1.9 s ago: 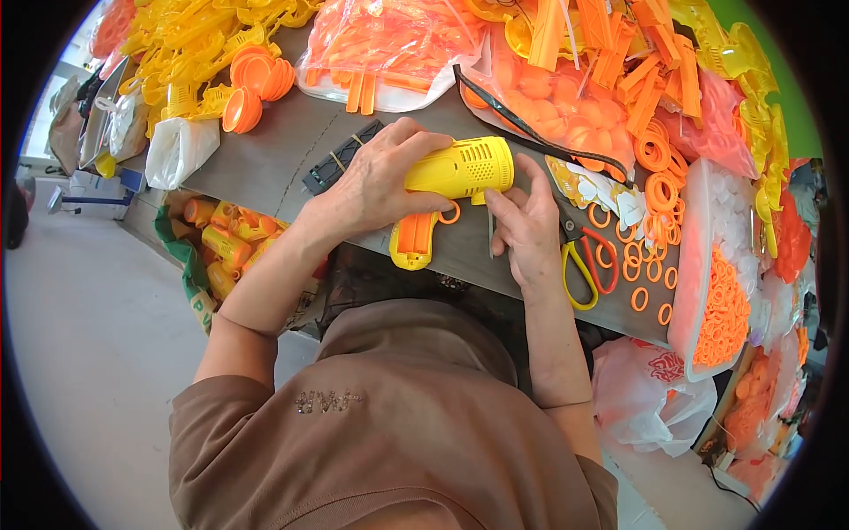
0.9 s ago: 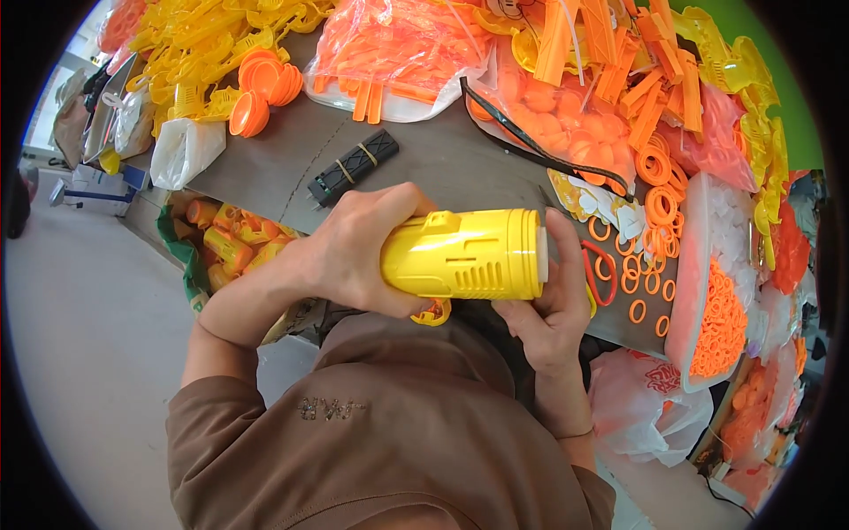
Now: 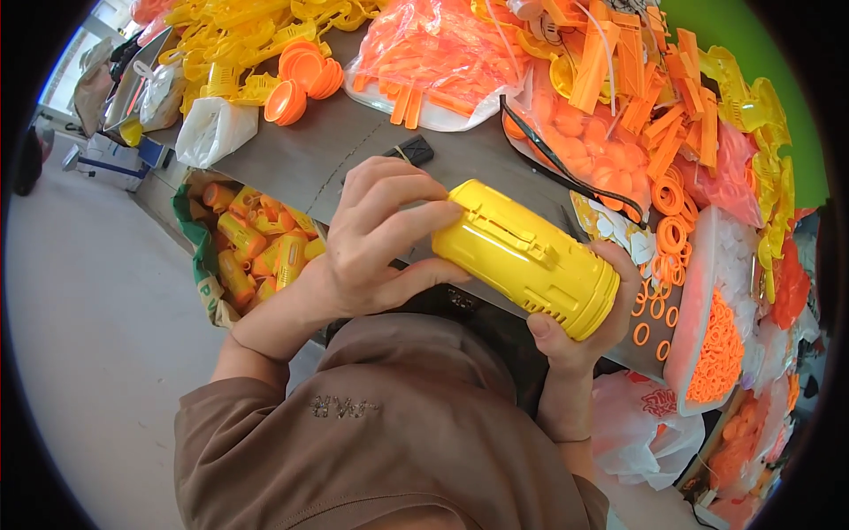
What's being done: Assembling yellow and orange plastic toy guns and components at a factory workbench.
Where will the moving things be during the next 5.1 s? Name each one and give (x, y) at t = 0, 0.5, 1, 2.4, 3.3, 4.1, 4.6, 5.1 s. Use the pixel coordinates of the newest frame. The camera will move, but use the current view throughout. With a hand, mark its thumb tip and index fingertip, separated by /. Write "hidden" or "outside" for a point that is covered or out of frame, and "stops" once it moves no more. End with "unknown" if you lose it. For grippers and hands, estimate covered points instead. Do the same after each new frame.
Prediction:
yellow toy bubble gun: (520, 261) (508, 263) (507, 264) (500, 326) (460, 407) (510, 318) (448, 210) (415, 211)
left hand: (457, 275)/(456, 207) (439, 276)/(451, 221) (420, 201)/(469, 189) (464, 313)/(530, 262) (435, 410)/(498, 370) (479, 329)/(539, 256) (452, 240)/(469, 150) (377, 224)/(434, 155)
right hand: (528, 329)/(598, 242) (518, 328)/(580, 243) (495, 340)/(575, 251) (566, 356)/(556, 302) (513, 413)/(490, 404) (495, 343)/(549, 285) (613, 263)/(625, 155) (501, 294)/(506, 241)

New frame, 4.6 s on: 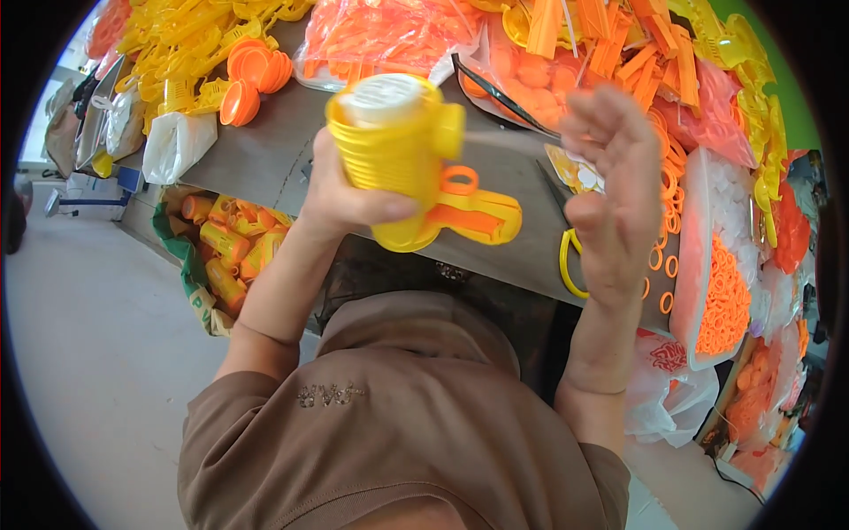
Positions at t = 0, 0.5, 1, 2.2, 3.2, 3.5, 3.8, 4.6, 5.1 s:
yellow toy bubble gun: (405, 179) (369, 186) (349, 219) (358, 234) (388, 226) (374, 256) (344, 271) (367, 238) (397, 208)
left hand: (410, 210)/(421, 113) (328, 206)/(385, 125) (300, 287)/(368, 109) (340, 333)/(365, 149) (367, 298)/(406, 145) (330, 345)/(388, 165) (338, 375)/(335, 182) (330, 316)/(376, 154) (380, 257)/(393, 127)
right hand: (588, 211)/(593, 93) (473, 262)/(476, 204) (439, 335)/(486, 241) (484, 328)/(500, 230) (559, 247)/(513, 190) (561, 317)/(524, 227) (484, 397)/(497, 286) (463, 379)/(499, 253) (502, 224)/(507, 208)

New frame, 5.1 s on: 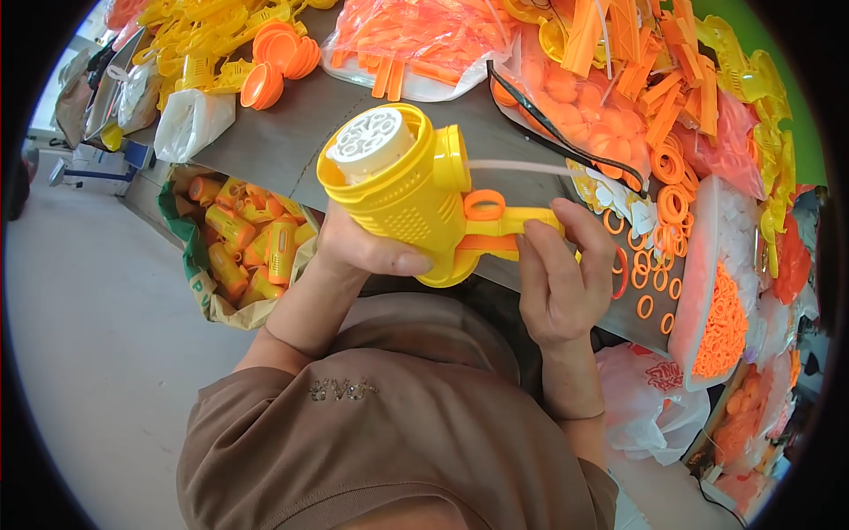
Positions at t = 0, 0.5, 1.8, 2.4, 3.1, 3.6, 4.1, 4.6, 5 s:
yellow toy bubble gun: (424, 212) (425, 194) (377, 251) (372, 248) (438, 266) (450, 241) (421, 235) (434, 194) (425, 179)
left hand: (408, 261)/(427, 129) (434, 227)/(437, 125) (356, 340)/(384, 181) (330, 325)/(381, 167) (431, 335)/(435, 191) (338, 302)/(450, 86) (351, 239)/(435, 116) (397, 202)/(446, 123) (390, 177)/(443, 124)
right hand: (525, 236)/(533, 222) (512, 204)/(517, 192) (512, 349)/(536, 214) (478, 366)/(494, 256) (572, 339)/(535, 257) (591, 324)/(553, 256) (556, 318)/(538, 250) (563, 270)/(533, 224) (534, 232)/(514, 206)

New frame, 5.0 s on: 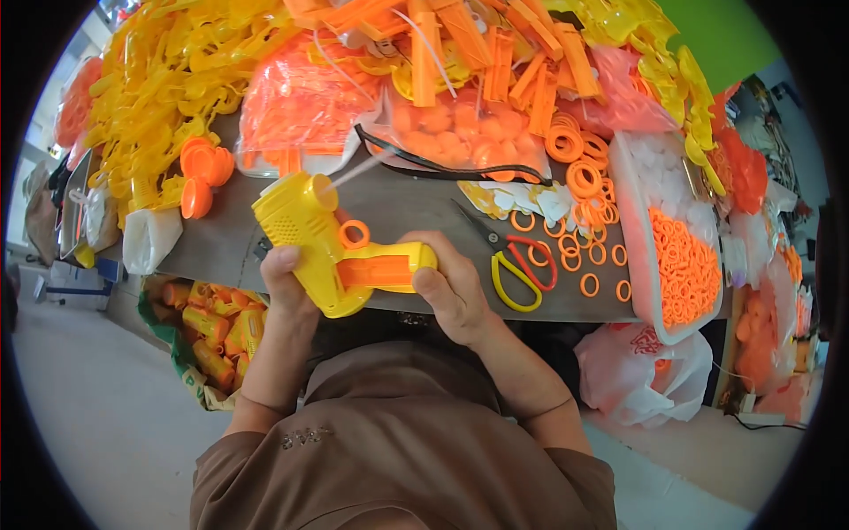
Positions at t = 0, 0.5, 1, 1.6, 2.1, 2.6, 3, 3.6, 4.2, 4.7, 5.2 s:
yellow toy bubble gun: (318, 248) (311, 246) (287, 289) (288, 288) (302, 278) (308, 294) (301, 303) (319, 296) (367, 313) (376, 301) (371, 293)
small orange handle end cap: hidden hidden hidden (424, 306) (421, 289) (422, 328) (417, 354) (413, 337) (437, 351) (454, 335) (454, 329)
thin orange ring: (523, 219) (523, 219) (523, 219) (523, 219) (523, 219) (523, 219) (523, 219) (523, 219) (523, 219) (520, 217) (490, 237)
left hand: (289, 255)/(326, 197) (277, 245)/(304, 199) (268, 340)/(282, 213) (275, 328)/(278, 210) (269, 283)/(305, 208) (272, 309)/(318, 233) (269, 333)/(315, 231) (286, 344)/(328, 251) (364, 328)/(378, 266) (369, 291)/(387, 239) (365, 277)/(387, 230)
right hand: (417, 261)/(406, 243) (506, 196)/(507, 181) (527, 191)/(533, 192) (428, 330)/(421, 279) (421, 309)/(416, 265) (418, 353)/(412, 299) (414, 380)/(396, 326) (391, 342)/(421, 212) (401, 304)/(407, 267) (518, 225)/(526, 225) (498, 236)/(493, 215)

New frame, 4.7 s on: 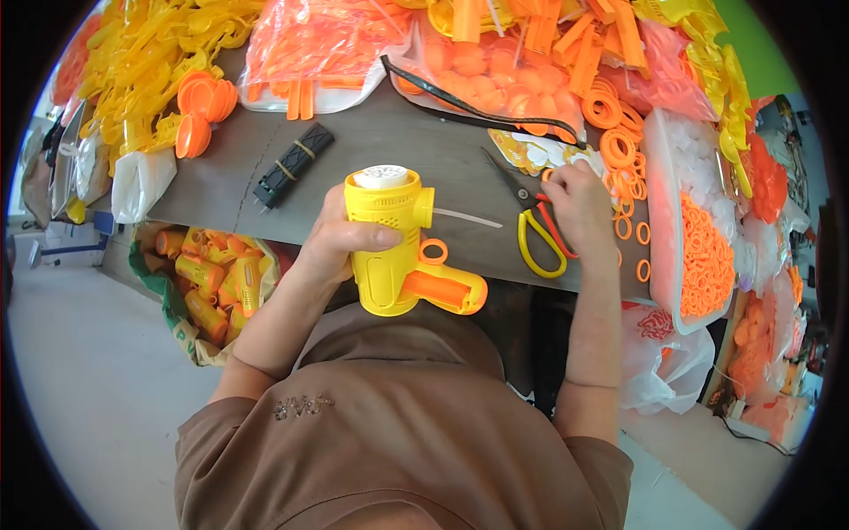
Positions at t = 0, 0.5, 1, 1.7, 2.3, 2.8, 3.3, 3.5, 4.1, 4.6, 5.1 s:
yellow toy bubble gun: (391, 252) (387, 242) (393, 244) (388, 272) (390, 253) (414, 262) (436, 277) (429, 282) (414, 294) (404, 323) (396, 334)
thin orange ring: (549, 176) (522, 192) (439, 203) (440, 263) (432, 215) (464, 231) (490, 277) (481, 280) (469, 277) (450, 305) (438, 303)
wide orange nozzle ring: hidden hidden hidden hidden (617, 141) (625, 139) (467, 219) (457, 225) (436, 222) (417, 264) (403, 277)
left hand: (387, 239)/(408, 182) (383, 223)/(409, 173) (403, 236)/(413, 184) (401, 318)/(396, 220) (398, 260)/(405, 190) (433, 267)/(439, 199) (462, 301)/(485, 233) (447, 308)/(477, 239) (437, 291)/(464, 235) (422, 317)/(428, 218) (412, 327)/(415, 260)
right hand: (547, 185)/(555, 186) (533, 192)/(528, 169) (444, 226)/(444, 182) (432, 288)/(438, 265) (605, 150)/(617, 148) (614, 152)/(626, 151) (506, 256)/(498, 230) (495, 260)/(489, 235) (461, 249)/(467, 231) (443, 279)/(442, 266) (416, 314)/(421, 271)

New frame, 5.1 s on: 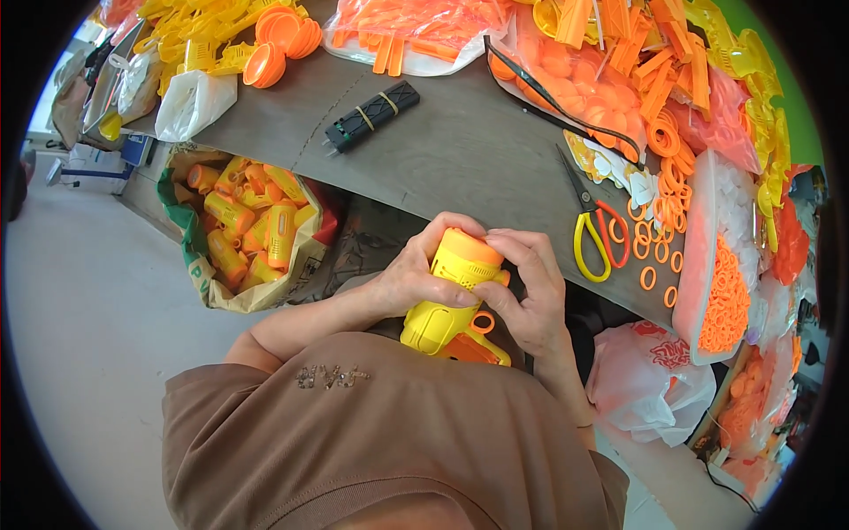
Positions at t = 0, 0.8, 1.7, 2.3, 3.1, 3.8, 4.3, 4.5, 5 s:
yellow toy bubble gun: (451, 302) (462, 302) (489, 144) (486, 199) (492, 205) (501, 196) (504, 196) (500, 195) (509, 185)
thin orange ring: (503, 278) hidden (543, 195) (515, 244) (528, 240) (544, 225) (532, 224) (533, 221) (545, 225)
wide orange nozzle ring: (472, 246) (491, 241) (595, 134) (573, 204) (568, 197) (570, 174) (557, 173) (559, 171) (582, 188)
orange plastic strip: (382, 54) (382, 54) (382, 54) (382, 54) (376, 43) (484, 155) hidden hidden hidden
left hand: (470, 299)/(481, 235) (496, 310)/(508, 246) (442, 149)/(438, 96) (466, 197)/(452, 147) (381, 51)/(374, 49) (482, 179)/(497, 149) (492, 227)/(497, 149) (489, 226)/(496, 149) (269, 59)/(250, 54)
right hand: (475, 286)/(492, 244) (473, 272)/(473, 209) (588, 127)/(561, 104) (572, 205)/(556, 169) (561, 194)/(550, 172) (553, 168)/(548, 149) (548, 167)/(535, 153) (548, 167)/(537, 154) (589, 179)/(570, 164)

